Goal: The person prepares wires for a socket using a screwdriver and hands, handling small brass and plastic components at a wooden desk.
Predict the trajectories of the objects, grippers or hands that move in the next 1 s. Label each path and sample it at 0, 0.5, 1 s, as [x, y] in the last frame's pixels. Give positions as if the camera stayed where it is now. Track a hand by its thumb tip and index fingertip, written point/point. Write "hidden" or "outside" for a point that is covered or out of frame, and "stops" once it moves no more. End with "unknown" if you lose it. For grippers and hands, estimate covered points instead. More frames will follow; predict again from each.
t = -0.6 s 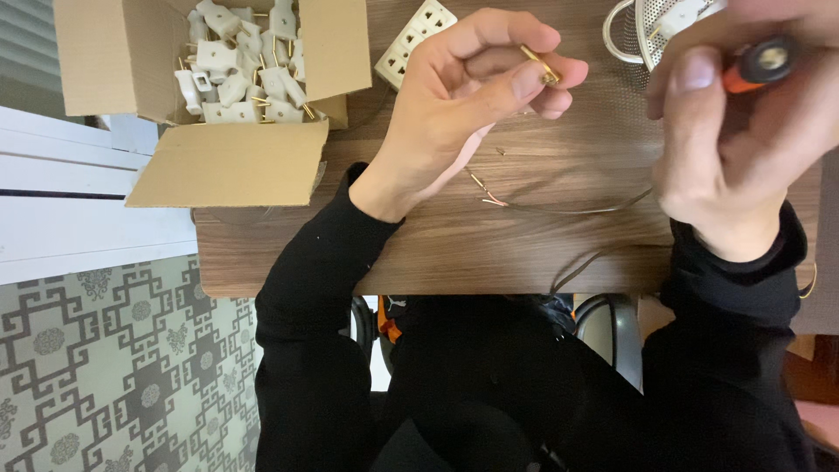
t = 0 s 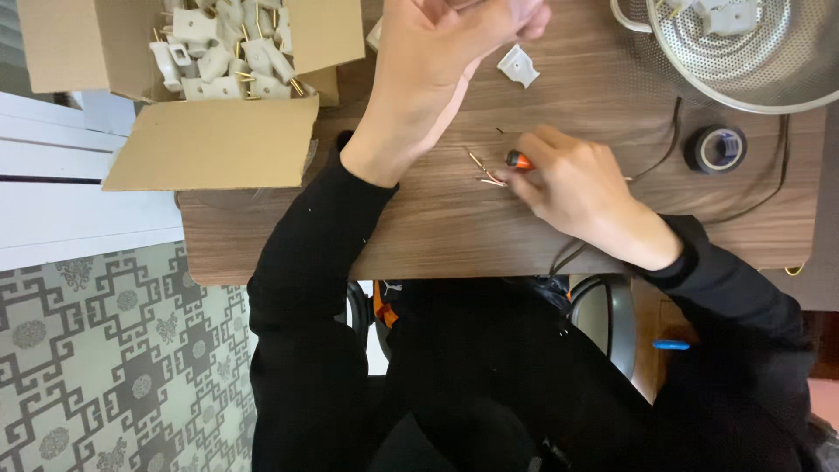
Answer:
orange and black screwdriver: [520, 160] [506, 164] [694, 38]
dark wire with stripped ends: [655, 165] [627, 182] [642, 241]
right hand: [501, 176]/[524, 165] [508, 176]/[512, 170] [613, 61]/[636, 59]

